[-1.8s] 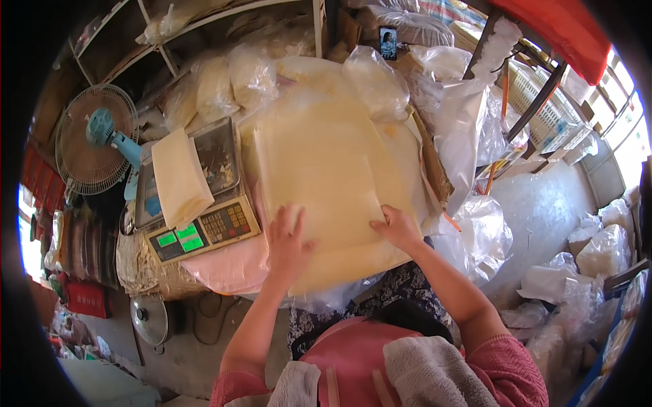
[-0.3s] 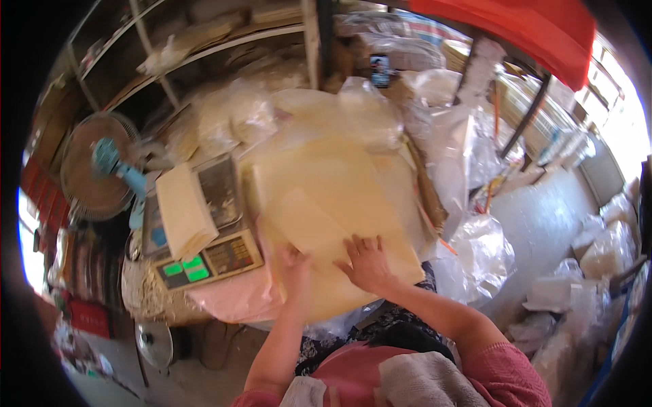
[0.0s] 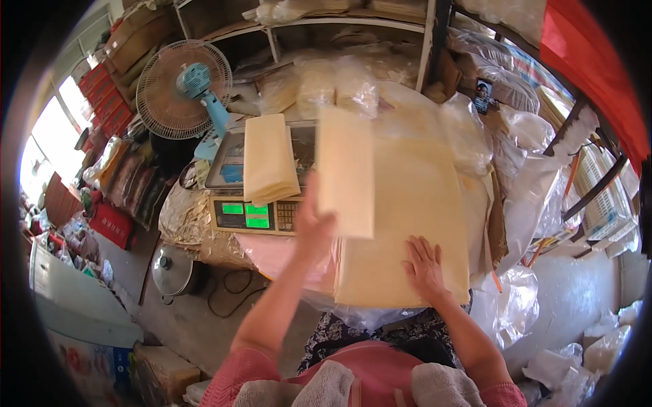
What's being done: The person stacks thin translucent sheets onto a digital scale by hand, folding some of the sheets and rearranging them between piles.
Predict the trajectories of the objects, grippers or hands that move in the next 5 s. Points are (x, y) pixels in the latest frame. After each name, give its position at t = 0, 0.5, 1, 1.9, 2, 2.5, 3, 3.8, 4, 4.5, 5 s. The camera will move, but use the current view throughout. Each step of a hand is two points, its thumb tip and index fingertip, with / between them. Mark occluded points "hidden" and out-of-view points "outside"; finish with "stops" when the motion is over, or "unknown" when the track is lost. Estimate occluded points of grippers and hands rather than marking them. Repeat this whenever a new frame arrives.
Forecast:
thin pale yellow translucent sheet: (344, 173) (263, 155) stops
thin pale yellow translucent sheet: (401, 219) (401, 219) (401, 219) (401, 219) (401, 219) (401, 219) (401, 219) (400, 223) (404, 216) (412, 210) (421, 178)
left hand: (333, 215)/(312, 174) (251, 176)/(239, 154) (275, 141)/(253, 127) (282, 157)/(265, 144) (281, 157)/(265, 142) (322, 215)/(310, 190) (344, 296)/(330, 267) (352, 300)/(348, 274) (360, 302)/(363, 285) (378, 281)/(378, 258) (380, 256)/(378, 229)
right hand: (404, 263)/(409, 243) (406, 264)/(410, 243) (404, 264)/(409, 243) (403, 266)/(408, 243) (402, 266)/(407, 243) (395, 266)/(393, 254) (363, 296)/(365, 295) (384, 267)/(383, 260) (374, 287)/(375, 266) (394, 274)/(395, 258) (429, 207)/(423, 198)

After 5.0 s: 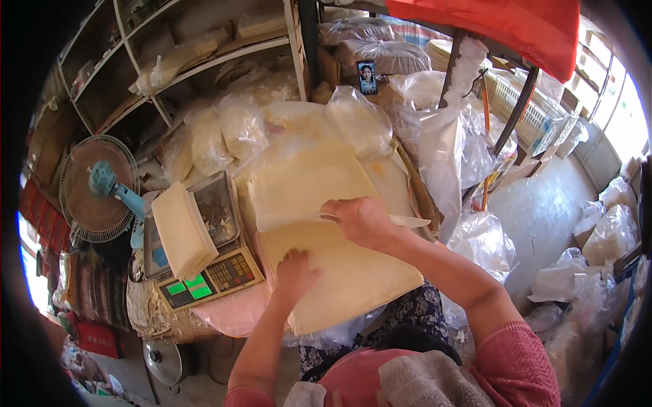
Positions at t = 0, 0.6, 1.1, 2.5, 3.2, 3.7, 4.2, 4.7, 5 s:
thin pale yellow translucent sheet: (318, 193) (378, 82) (348, 224) (316, 223) (312, 243) (329, 251) (327, 244) (329, 242) (332, 239)
left hand: (322, 274)/(310, 250) (319, 249)/(301, 224) (299, 262)/(282, 240) (319, 283)/(307, 264) (272, 269)/(243, 252) (298, 279)/(284, 262) (320, 287)/(310, 260) (300, 251)/(284, 238) (313, 253)/(299, 237)
right hand: (337, 217)/(328, 210) (380, 4)/(383, 1) (395, 275)/(368, 262) (371, 238)/(368, 218) (343, 262)/(324, 247) (376, 258)/(379, 254) (367, 275)/(355, 242) (368, 236)/(381, 238) (357, 240)/(362, 215)

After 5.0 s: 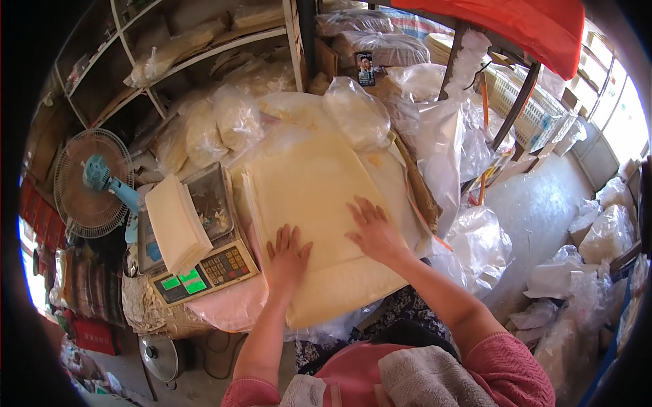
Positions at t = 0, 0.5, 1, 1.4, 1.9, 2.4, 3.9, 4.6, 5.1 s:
thin pale yellow translucent sheet: (328, 232) (341, 241) (169, 208) (176, 215) (172, 222) stops
thin pale yellow translucent sheet: (316, 183) (316, 183) (316, 183) (316, 183) (316, 183) (316, 183) (321, 217) (341, 212) (327, 234)
left hand: (308, 246)/(294, 229) (319, 264)/(304, 246) (170, 234)/(148, 211) (163, 237)/(153, 217) (234, 290)/(224, 270) (278, 320)/(272, 306) (346, 274)/(325, 247) (325, 275)/(315, 251) (274, 282)/(275, 279)
right hand: (353, 233)/(358, 207) (367, 247)/(376, 229) (320, 263)/(315, 246) (316, 266)/(309, 255) outside (334, 395)/(312, 394) (351, 246)/(352, 237) (372, 275)/(351, 265) (428, 257)/(418, 243)

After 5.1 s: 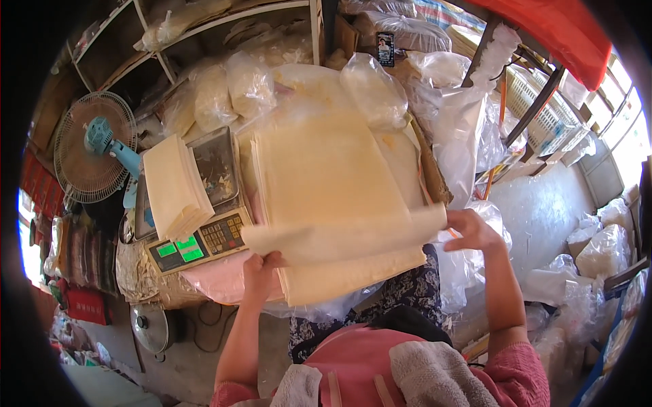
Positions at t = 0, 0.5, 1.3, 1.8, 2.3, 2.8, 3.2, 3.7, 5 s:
thin pale yellow translucent sheet: (336, 209) (331, 194) (320, 211) (343, 212) (341, 227) (336, 219) (335, 204) (302, 202) (172, 179)
left hand: (277, 254)/(278, 251) (321, 247)/(309, 221) (279, 237)/(253, 216) (302, 254)/(289, 230) (332, 260)/(320, 229) (301, 239)/(294, 224) (328, 221)/(309, 198) (310, 232)/(278, 215) (290, 286)/(268, 266)
right hand: (439, 242)/(429, 227) (393, 194)/(397, 180) (348, 238)/(326, 222) (383, 240)/(379, 235) (376, 235)/(384, 207) (384, 232)/(386, 218) (372, 204)/(383, 188) (344, 238)/(352, 215) (320, 287)/(319, 284)

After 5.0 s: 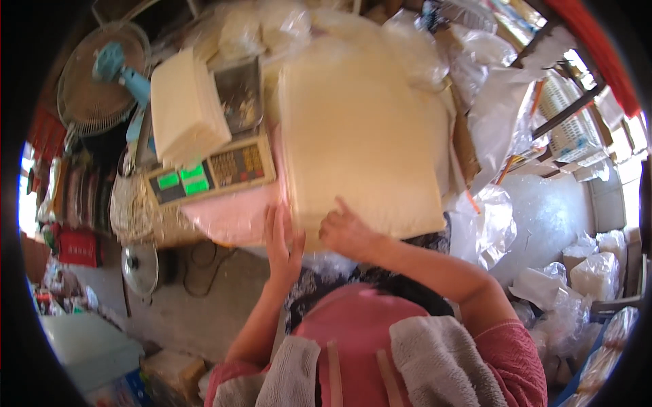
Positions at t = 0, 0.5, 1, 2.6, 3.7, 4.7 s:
thin pale yellow translucent sheet: (359, 151) (366, 134) (360, 123) (372, 146) (374, 145) (360, 147)
left hand: (301, 232)/(280, 207) (325, 237)/(330, 220) (343, 156)/(318, 134) (309, 203)/(312, 196) (355, 194)/(340, 170) (351, 200)/(338, 171)
right hand: (332, 237)/(331, 234) (343, 211)/(339, 195) (387, 143)/(387, 138) (446, 218)/(441, 211) (432, 163)/(438, 156) (399, 181)/(401, 158)

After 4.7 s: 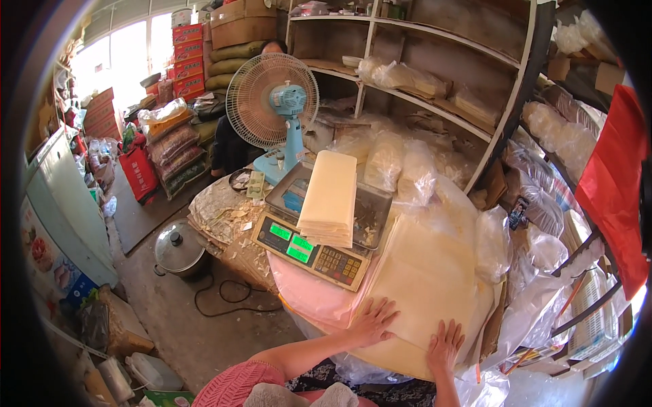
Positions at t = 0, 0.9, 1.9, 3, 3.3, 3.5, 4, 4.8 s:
thin pale yellow translucent sheet: (423, 303) (426, 292) (422, 317) (415, 326) (424, 313) (424, 312) (426, 316) (417, 318)
left hand: (393, 336)/(397, 311) (387, 298)/(379, 272) (389, 327)/(394, 300) (380, 327)/(377, 312) (395, 298)/(385, 291) (397, 296)/(387, 288) (409, 311)/(409, 290) (407, 310)/(408, 290)
right hand: (434, 339)/(444, 324) (443, 333)/(435, 316) (437, 348)/(438, 345) (438, 361)/(442, 341) (452, 330)/(453, 340) (452, 325)/(455, 337) (444, 325)/(461, 309) unknown

